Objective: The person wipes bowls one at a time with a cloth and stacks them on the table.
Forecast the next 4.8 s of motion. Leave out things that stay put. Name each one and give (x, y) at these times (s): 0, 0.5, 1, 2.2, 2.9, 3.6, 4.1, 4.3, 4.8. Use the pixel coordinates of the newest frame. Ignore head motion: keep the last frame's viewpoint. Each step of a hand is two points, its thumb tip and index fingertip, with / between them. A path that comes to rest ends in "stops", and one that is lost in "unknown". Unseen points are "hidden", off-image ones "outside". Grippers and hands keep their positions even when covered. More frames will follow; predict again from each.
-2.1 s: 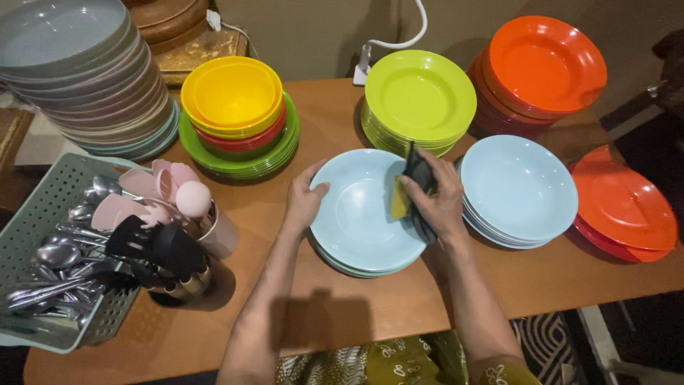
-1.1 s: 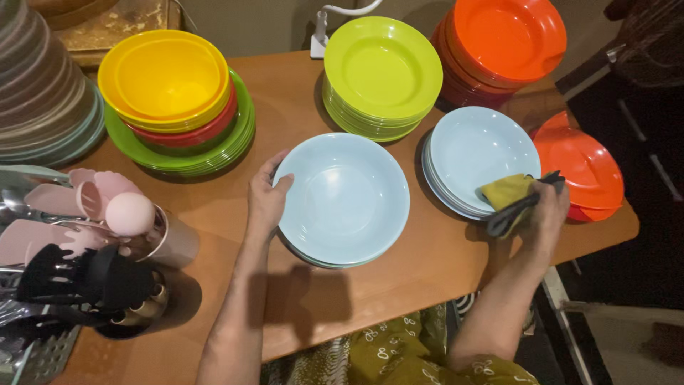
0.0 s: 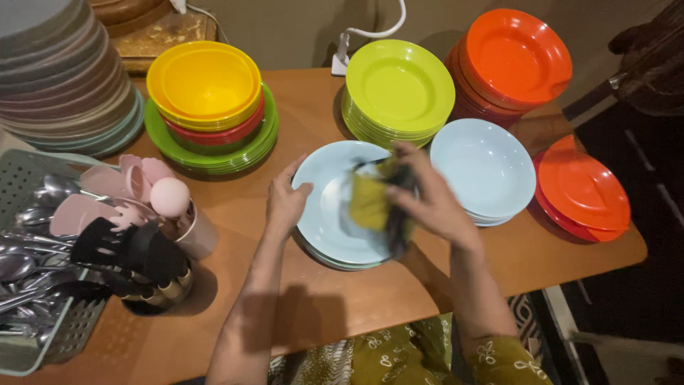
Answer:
light blue bowl: (352, 202) (352, 195) (348, 185) (340, 171) (360, 151) (369, 150) (359, 144) (374, 159) (349, 145)
yellow and dark grey cloth: (381, 201) (345, 196) (343, 188) (338, 193) (339, 167) (345, 170) (370, 141) (366, 150) (364, 139)
left hand: (310, 186)/(304, 158) (306, 179)/(301, 151) (302, 174)/(292, 147) (306, 168)/(291, 138) (319, 135)/(326, 114) (320, 133)/(330, 112) (309, 133)/(317, 108) (340, 144)/(345, 117) (295, 128)/(305, 106)
right hand: (392, 194)/(398, 150) (377, 179)/(401, 144) (390, 172)/(406, 144) (337, 222)/(326, 179) (322, 194)/(323, 141) (322, 197)/(324, 142) (348, 154)/(380, 99) (339, 162)/(377, 108) (350, 150)/(367, 99)

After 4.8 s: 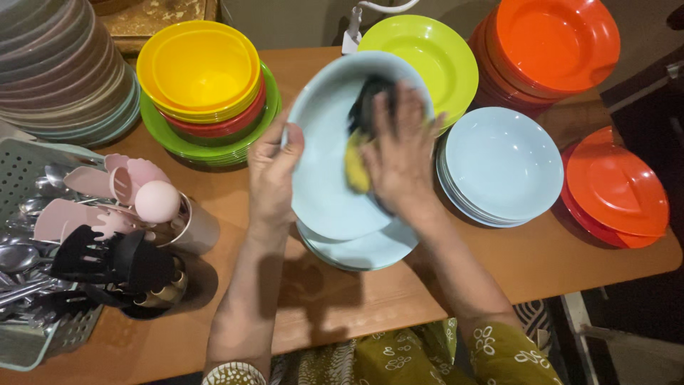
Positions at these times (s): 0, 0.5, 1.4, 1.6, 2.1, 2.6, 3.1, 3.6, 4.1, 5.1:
light blue bowl: (358, 145) (389, 189) (374, 162) (405, 186) (371, 142) (385, 168) (392, 171) (367, 160) (392, 186) (379, 176)
yellow and dark grey cloth: (376, 137) (397, 139) (398, 128) (407, 142) (384, 141) (353, 197) (399, 139) (350, 165) (363, 186) (346, 204)
left hand: (298, 127)/(311, 101) (359, 151)/(370, 125) (316, 130)/(335, 104) (364, 153)/(376, 124) (291, 131)/(306, 96) (319, 151)/(332, 118) (328, 142)/(348, 116) (287, 130)/(308, 104) (332, 142)/(352, 125) (304, 138)/(324, 120)
right hand: (360, 147)/(382, 92) (370, 149)/(406, 98) (377, 143)/(393, 94) (375, 158)/(406, 115) (364, 173)/(377, 127) (329, 221)/(334, 173) (379, 140)/(418, 96) (332, 191)/(338, 148) (333, 208)/(352, 142) (317, 231)/(327, 177)

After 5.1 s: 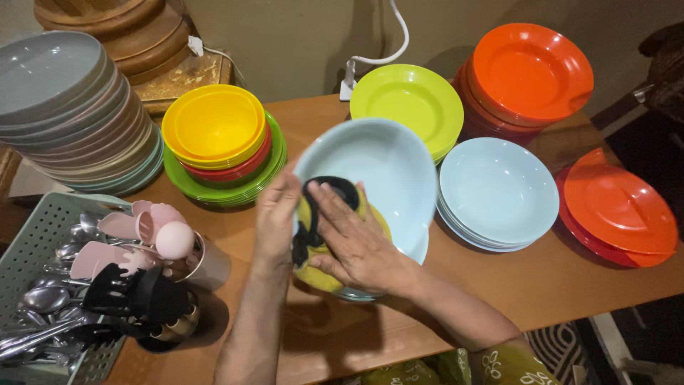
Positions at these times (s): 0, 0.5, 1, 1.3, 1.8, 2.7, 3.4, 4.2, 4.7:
light blue bowl: (363, 203) (367, 199) (354, 192) (350, 193) (367, 198) (339, 181) (374, 205) (348, 188) (339, 170)
yellow and dark grey cloth: (337, 231) (394, 165) (326, 236) (365, 171) (344, 214) (327, 226) (348, 201) (330, 237) (376, 217)
left hand: (293, 176)/(312, 158) (307, 183)/(320, 157) (279, 175)/(297, 152) (284, 173)/(298, 149) (294, 166)/(313, 148) (260, 164)/(280, 141) (318, 174)/(334, 157) (274, 163)/(291, 146) (234, 158)/(255, 128)
right hand: (312, 258)/(317, 208) (365, 173)/(402, 128) (308, 275)/(306, 230) (347, 185)/(366, 140) (324, 246)/(325, 198) (322, 255)/(305, 214) (334, 217)/(339, 165) (315, 277)/(306, 224) (399, 236)/(377, 207)

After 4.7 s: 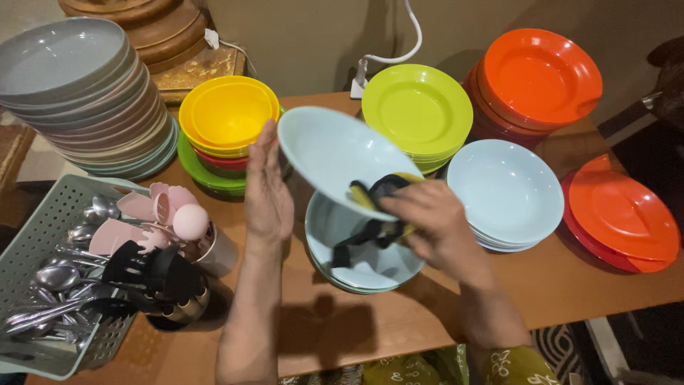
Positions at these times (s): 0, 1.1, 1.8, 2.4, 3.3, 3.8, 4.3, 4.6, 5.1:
light blue bowl: (351, 164) (362, 162) (349, 149) (349, 149) (356, 162) (375, 185) (364, 166) (385, 188) (345, 150)
yellow and dark grey cloth: (385, 212) (364, 196) (352, 195) (418, 155) (379, 171) (420, 152) (363, 194) (414, 159) (359, 187)
left hand: (249, 148)/(269, 120) (285, 157)/(304, 149) (278, 169)/(295, 155) (266, 161)/(294, 147) (286, 166)/(303, 152) (318, 173)/(340, 172) (293, 172)/(319, 166) (331, 172)/(355, 176) (273, 171)/(299, 157)
right hand: (406, 231)/(387, 202) (364, 213)/(346, 174) (339, 221)/(331, 193) (418, 155)/(426, 123) (375, 199)/(367, 152) (414, 166)/(426, 121) (348, 226)/(340, 184) (392, 183)/(398, 138) (345, 225)/(330, 190)

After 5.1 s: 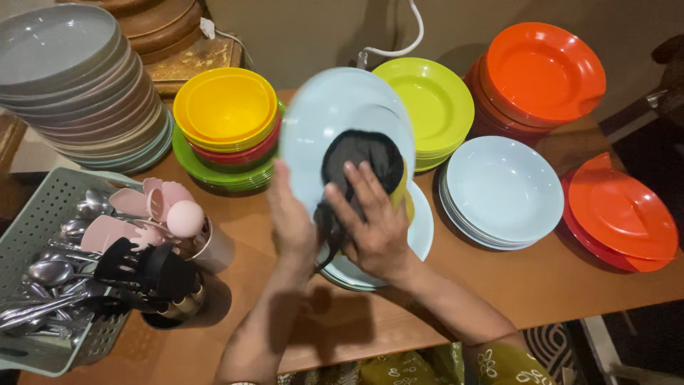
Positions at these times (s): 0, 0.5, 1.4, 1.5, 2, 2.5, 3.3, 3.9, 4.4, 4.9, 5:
light blue bowl: (347, 148) (393, 187) (334, 174) (340, 177) (340, 186) (382, 220) (338, 184) (353, 198) (360, 199) (333, 178) (344, 180)
yellow and dark grey cloth: (362, 186) (487, 167) (389, 227) (410, 171) (337, 208) (381, 180) (332, 225) (353, 200) (391, 159) (338, 216) (349, 192)
left hand: (274, 167)/(300, 154) (321, 196)/(323, 217) (273, 166)/(291, 149) (285, 170)/(298, 152) (288, 186)/(297, 137) (351, 218)/(363, 158) (283, 189)/(292, 140) (317, 199)/(319, 144) (330, 221)/(334, 142) (294, 214)/(285, 127) (315, 217)/(305, 131)
right hand: (347, 224)/(333, 188) (497, 172)/(490, 133) (406, 222)/(388, 200) (414, 180)/(416, 147) (339, 257)/(312, 216) (341, 229)/(360, 177) (331, 280)/(305, 234) (331, 241)/(333, 190) (362, 188)/(382, 141) (331, 262)/(314, 215) (335, 233)/(331, 186)

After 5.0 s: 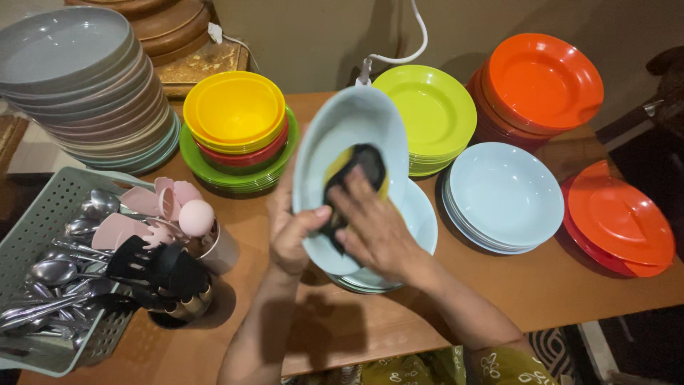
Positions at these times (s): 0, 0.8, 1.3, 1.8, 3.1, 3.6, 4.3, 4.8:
light blue bowl: (351, 180) (380, 208) (377, 199) (329, 176) (346, 177) (360, 183) (314, 259) (331, 261)
yellow and dark grey cloth: (354, 192) (417, 146) (352, 218) (365, 216) (409, 162) (352, 224) (307, 303) (305, 258)
left hand: (322, 216)/(312, 132) (343, 208)/(360, 148) (330, 198)/(340, 153) (265, 192)/(269, 136) (307, 210)/(299, 132) (325, 207)/(320, 154) (246, 282)/(264, 228) (265, 263)/(276, 235)
right hand: (340, 233)/(336, 187) (381, 172)/(413, 126) (338, 272)/(329, 212) (348, 256)/(336, 207) (368, 191)/(389, 148) (338, 278)/(320, 223) outside/(266, 320) (306, 323)/(282, 252)

